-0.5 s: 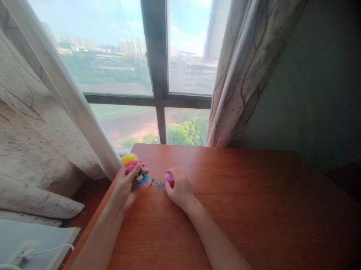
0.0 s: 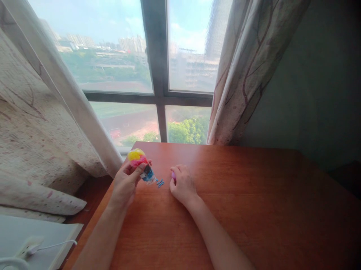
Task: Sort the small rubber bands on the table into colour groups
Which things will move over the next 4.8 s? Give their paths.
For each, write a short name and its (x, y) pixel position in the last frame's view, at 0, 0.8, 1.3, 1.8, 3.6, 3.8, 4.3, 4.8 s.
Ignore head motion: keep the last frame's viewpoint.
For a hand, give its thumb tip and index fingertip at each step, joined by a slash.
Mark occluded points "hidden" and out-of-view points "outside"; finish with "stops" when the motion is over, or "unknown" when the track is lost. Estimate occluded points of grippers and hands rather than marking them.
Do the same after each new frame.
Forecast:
pink bunny-shaped bottle cap: (173, 175) (170, 162) (163, 162) stops
right hand: (174, 180)/(170, 171) (171, 167)/(165, 159) (165, 166)/(160, 155) (172, 179)/(168, 171) (150, 194)/(152, 172) (159, 190)/(154, 173) (156, 189)/(154, 177) (169, 182)/(164, 181)

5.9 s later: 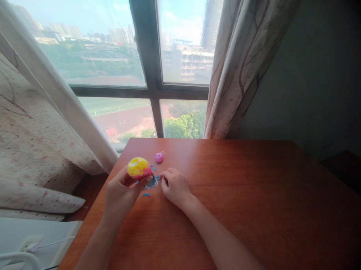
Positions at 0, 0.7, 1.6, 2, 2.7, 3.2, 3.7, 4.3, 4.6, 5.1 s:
clear plastic bottle of rubber bands: (142, 171) (130, 166) (120, 165) (124, 166) (132, 167) (130, 168) (125, 166) (125, 167) (130, 167) (131, 167)
left hand: (152, 179)/(144, 169) (138, 166)/(135, 167) (132, 166)/(123, 163) (134, 167)/(126, 164) (144, 171)/(139, 167) (138, 169)/(133, 166) (135, 167)/(129, 165) (134, 167)/(129, 165) (143, 169)/(136, 166) (143, 170)/(135, 167)
right hand: (164, 180)/(160, 179) (150, 193)/(148, 170) (153, 182)/(150, 179) (154, 187)/(147, 183) (141, 195)/(140, 172) (144, 198)/(141, 176) (145, 200)/(141, 175) (146, 195)/(145, 172) (140, 198)/(141, 174) (149, 185)/(141, 176)

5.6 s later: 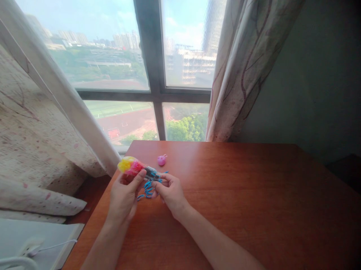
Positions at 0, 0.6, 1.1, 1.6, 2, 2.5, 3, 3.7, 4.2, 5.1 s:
clear plastic bottle of rubber bands: (136, 169) (123, 166) (130, 169) (125, 167) (127, 167) (129, 167) (134, 169) (133, 167) (126, 167) (131, 167)
left hand: (147, 171)/(140, 168) (135, 169)/(125, 165) (144, 173)/(134, 165) (140, 172)/(130, 166) (140, 171)/(130, 166) (142, 172)/(132, 165) (146, 172)/(137, 166) (146, 172)/(137, 166) (140, 170)/(130, 164) (143, 172)/(134, 165)
right hand: (150, 181)/(150, 179) (159, 178)/(156, 173) (174, 173)/(169, 171) (162, 203)/(157, 209) (165, 182)/(157, 177) (163, 186)/(157, 182) (166, 183)/(159, 177) stops

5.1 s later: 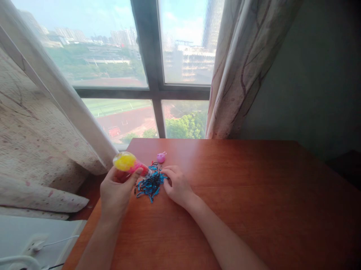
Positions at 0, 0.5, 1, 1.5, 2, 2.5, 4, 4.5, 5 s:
clear plastic bottle of rubber bands: (130, 164) (131, 165) (125, 164) (139, 165) (135, 165) (129, 166) (133, 164) (128, 166) (128, 164)
left hand: (142, 169)/(133, 162) (138, 166)/(133, 167) (136, 165)/(129, 169) (148, 168)/(142, 169) (143, 168)/(137, 169) (142, 168)/(131, 162) (141, 167)/(135, 165) (142, 169)/(131, 162) (138, 166)/(130, 163)
right hand: (166, 180)/(159, 174) (151, 200)/(147, 173) (155, 181)/(156, 177) (153, 179)/(153, 181) (157, 179)/(156, 183) (162, 180)/(157, 175) (155, 185)/(154, 178) (157, 185)/(154, 180) (153, 187)/(149, 175)

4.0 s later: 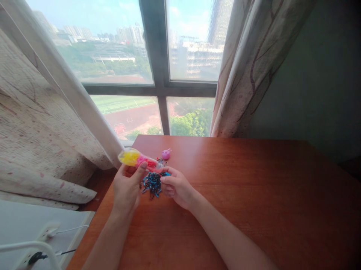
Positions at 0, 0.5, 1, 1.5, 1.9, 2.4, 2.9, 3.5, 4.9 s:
left hand: (147, 163)/(140, 160) (148, 165)/(137, 157) (144, 161)/(136, 159) (153, 165)/(147, 161) (148, 163)/(141, 160) (147, 163)/(136, 158) (155, 165)/(145, 154) (148, 169)/(138, 158) (142, 160)/(141, 159)
right hand: (160, 181)/(159, 173) (162, 181)/(159, 176) (159, 183)/(154, 171) (154, 186)/(151, 168) (158, 180)/(157, 172) (165, 178)/(159, 171) (171, 171)/(167, 167) (169, 205)/(171, 196) (159, 191)/(154, 168)

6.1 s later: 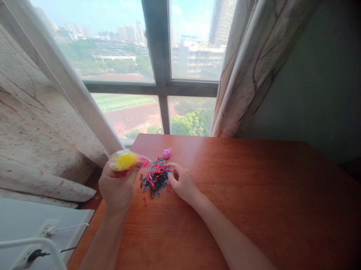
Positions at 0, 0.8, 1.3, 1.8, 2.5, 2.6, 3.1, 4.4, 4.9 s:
clear plastic bottle of rubber bands: (129, 160) (127, 158) (149, 163) (144, 161) (137, 160) (137, 160) (136, 159) (134, 159) (149, 148)
left hand: (141, 163)/(130, 156) (139, 160)/(129, 155) (152, 162)/(153, 162) (153, 163)/(148, 159) (146, 160)/(140, 159) (145, 160)/(139, 159) (145, 160)/(138, 158) (147, 163)/(136, 154) (158, 153)/(149, 144)
right hand: (169, 175)/(164, 169) (167, 178)/(161, 170) (155, 196)/(152, 169) (154, 186)/(151, 168) (157, 188)/(153, 169) (158, 187)/(153, 170) (166, 177)/(161, 173) (166, 176)/(160, 172) (170, 173)/(164, 168)

